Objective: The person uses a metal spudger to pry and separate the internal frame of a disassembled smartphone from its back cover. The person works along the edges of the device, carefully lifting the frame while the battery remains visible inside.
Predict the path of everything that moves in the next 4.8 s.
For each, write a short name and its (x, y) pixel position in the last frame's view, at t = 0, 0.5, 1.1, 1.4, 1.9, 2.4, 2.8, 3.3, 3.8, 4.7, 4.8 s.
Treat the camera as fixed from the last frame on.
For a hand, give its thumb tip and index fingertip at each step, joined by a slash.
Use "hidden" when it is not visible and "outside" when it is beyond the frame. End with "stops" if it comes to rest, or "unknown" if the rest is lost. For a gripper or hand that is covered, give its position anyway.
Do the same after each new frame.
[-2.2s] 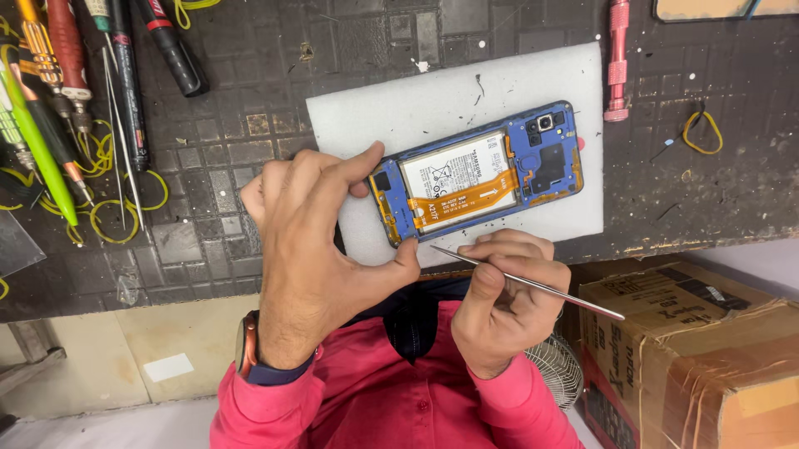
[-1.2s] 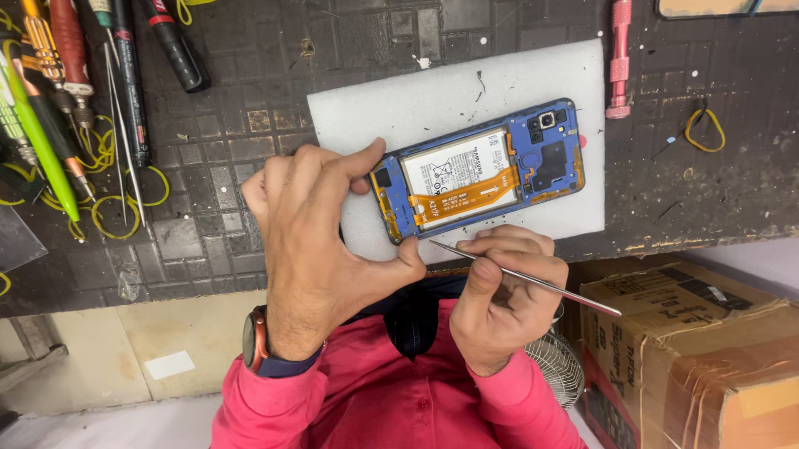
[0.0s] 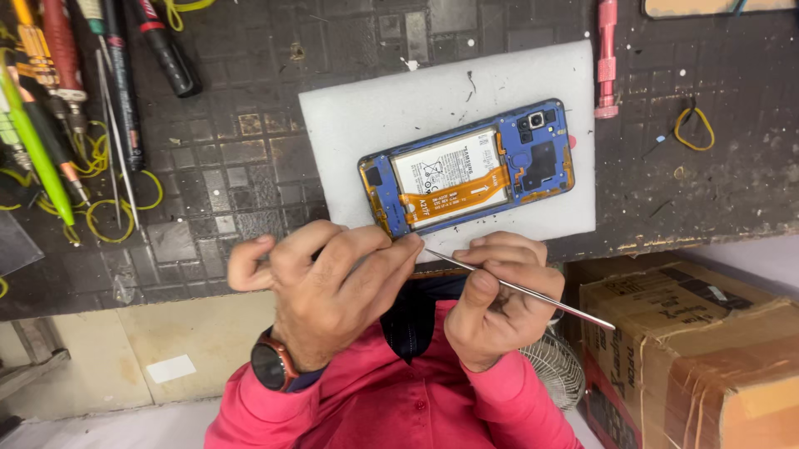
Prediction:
blue opened smartphone: (467, 171) (467, 171) (467, 171) (465, 175) (463, 186) (420, 147) (417, 146) (424, 148) (425, 146) stops
long metal tweezers (pry tool): (519, 288) (523, 290) (539, 296) (537, 299) (557, 286) (629, 269) (628, 263) (596, 254) (605, 255) (520, 336) (520, 335)
left hand: (409, 241)/(408, 246) (301, 264)/(312, 260) (446, 233)/(418, 115) (438, 240)/(411, 155) (444, 238)/(423, 148) (438, 201)/(363, 160) (429, 208)/(374, 170) (428, 209)/(368, 173) (427, 210)/(382, 156) (463, 256)/(470, 230) (462, 256)/(469, 230)
right hand: (476, 268)/(500, 265) (481, 269)/(504, 264) (509, 287)/(524, 272) (508, 294)/(520, 277) (550, 290)/(547, 265) (639, 269)/(595, 255) (637, 262)/(587, 251) (572, 243)/(561, 229) (578, 242)/(576, 234) (512, 290)/(516, 292) (510, 288)/(514, 291)

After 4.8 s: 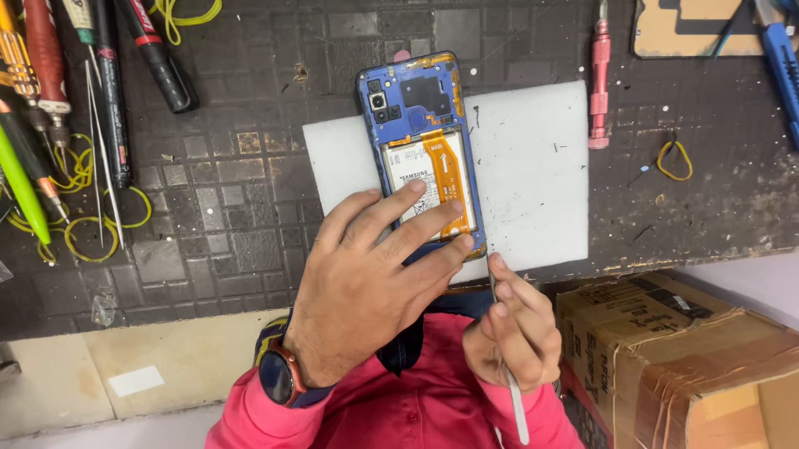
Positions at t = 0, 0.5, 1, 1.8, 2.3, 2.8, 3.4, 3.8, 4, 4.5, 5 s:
blue opened smartphone: (421, 160) (422, 163) (424, 161) (421, 162) (424, 162) (423, 159) (422, 163) (422, 162) (416, 166) (426, 176) (426, 181)
long metal tweezers (pry tool): (506, 347) (527, 340) (543, 347) (520, 339) (520, 314) (524, 300) (516, 299) (633, 317) (527, 272) (463, 212) (474, 235)
left hand: (451, 270)/(459, 245) (454, 269)/(459, 246) (453, 271)/(461, 245) (452, 272)/(459, 245) (451, 271)/(459, 245) (452, 271)/(460, 244) (452, 268)/(459, 243) (449, 268)/(460, 242) (446, 271)/(457, 242) (337, 250)/(321, 174) (343, 244)/(323, 178)
right hand: (495, 300)/(500, 304) (501, 301)/(522, 298) (514, 308)/(535, 300) (498, 280)/(509, 283) (504, 256)/(506, 259) (503, 251)/(507, 249) (495, 240)/(500, 239) (561, 283)/(558, 289) (512, 267)/(518, 256) (400, 271)/(495, 213) (414, 261)/(487, 215)

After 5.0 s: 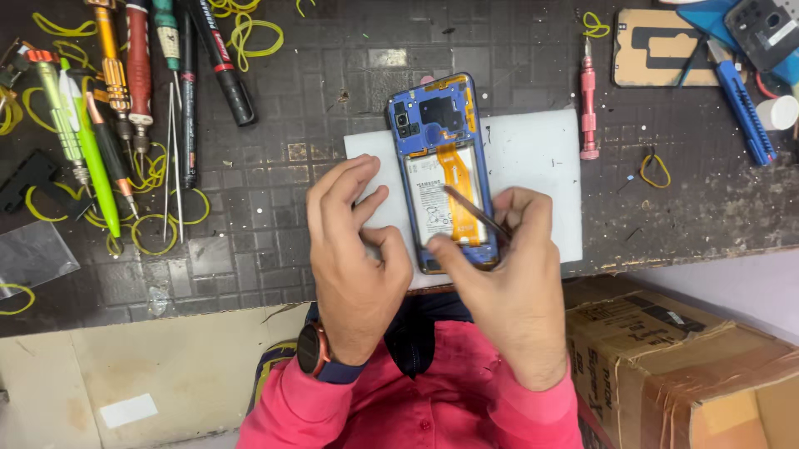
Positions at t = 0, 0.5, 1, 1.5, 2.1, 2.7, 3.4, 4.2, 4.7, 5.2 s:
blue opened smartphone: (443, 173) (487, 203) (468, 197) (457, 223) (463, 203) (473, 192) (473, 199) stops
long metal tweezers (pry tool): (484, 218) (551, 189) (495, 151) (496, 193) (533, 146) (625, 256) (627, 251) (602, 254) (612, 265) (613, 256)
white foam pad: (467, 200) (467, 200) (460, 178) (451, 204) (462, 196) stops
left hand: (374, 226)/(363, 164) (354, 230)/(350, 173) (350, 233)/(349, 164) (352, 233)/(360, 157) (392, 214)/(365, 152) (482, 211)/(477, 147) (495, 214)/(497, 156) (496, 216)/(500, 158) (495, 224)/(499, 159) (493, 230)/(501, 147)
right hand: (434, 241)/(495, 202) (544, 215)/(529, 193) (514, 163)/(495, 150) (504, 204)/(489, 188) (542, 150)/(533, 133) (592, 247)/(604, 246) (594, 237)/(602, 243) (549, 242)/(561, 241) (592, 256)/(598, 259) (581, 251)/(598, 248)

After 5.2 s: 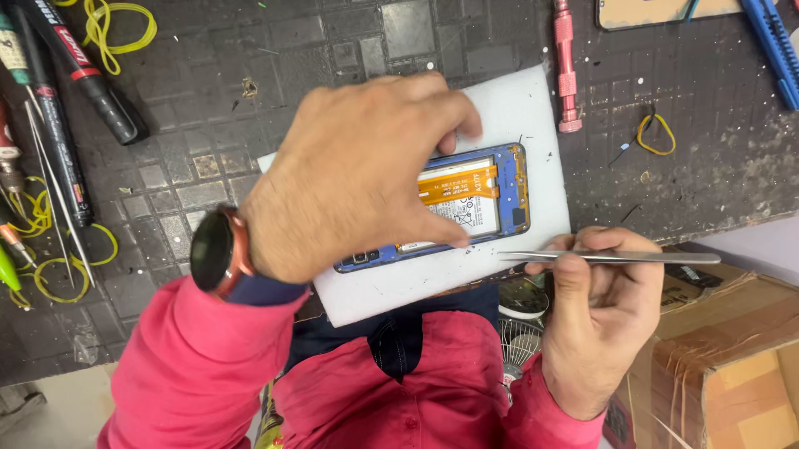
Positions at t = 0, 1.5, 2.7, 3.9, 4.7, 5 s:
long metal tweezers (pry tool): (609, 257) (626, 268) (613, 238) (611, 249) (616, 238) (627, 335)
left hand: (457, 241)/(458, 136) (479, 231)/(470, 157) (470, 237)/(469, 163) (473, 235)/(466, 162) (471, 237)/(464, 161) (467, 236)/(456, 162)
right hand: (570, 253)/(591, 246) (582, 243)/(586, 248) (545, 228)/(544, 229) (544, 234)/(554, 232) (549, 236)/(551, 233) (563, 281)/(552, 274)

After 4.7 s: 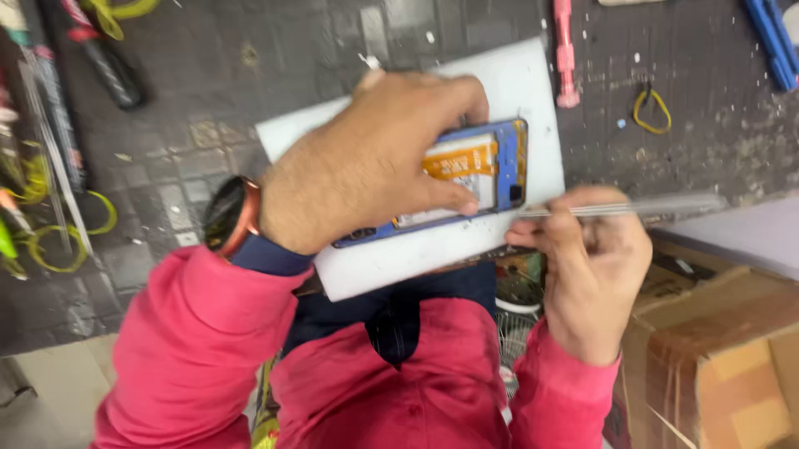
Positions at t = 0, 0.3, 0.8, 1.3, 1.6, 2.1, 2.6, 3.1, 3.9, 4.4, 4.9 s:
long metal tweezers (pry tool): (618, 208) (627, 301) (520, 259) (497, 235) (502, 223) (580, 218) (603, 264) (556, 254) (571, 244) (551, 250) (537, 261)
right hand: (552, 207)/(554, 204) (566, 249)/(554, 244) (498, 221)/(510, 206) (490, 221)/(507, 218) (497, 220)/(511, 212) (569, 231)/(564, 238) (574, 263)/(589, 258) (523, 234)/(544, 234) (527, 223)/(537, 230) (505, 231)/(519, 233) (490, 240)/(508, 239)

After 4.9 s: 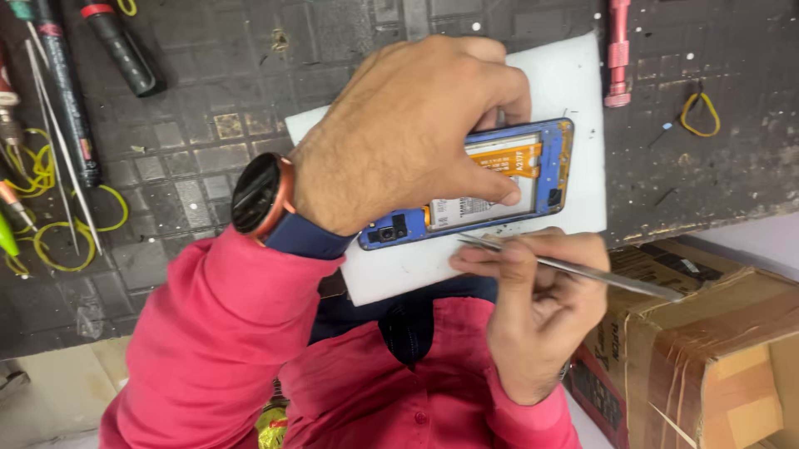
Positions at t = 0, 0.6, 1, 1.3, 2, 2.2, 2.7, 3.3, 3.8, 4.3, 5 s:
long metal tweezers (pry tool): (571, 267) (592, 274) (561, 264) (533, 260) (578, 304) (565, 289) (552, 243) (546, 230) (542, 228) (529, 228) (527, 227)
right hand: (522, 243)/(540, 242) (529, 242)/(547, 248) (503, 240)/(515, 237) (481, 246)/(491, 242) (594, 424)/(562, 264) (584, 381)/(579, 287) (544, 240)/(561, 230) (551, 222)/(562, 217) (550, 222)/(556, 215) (541, 219)/(542, 216) (538, 222)/(539, 218)

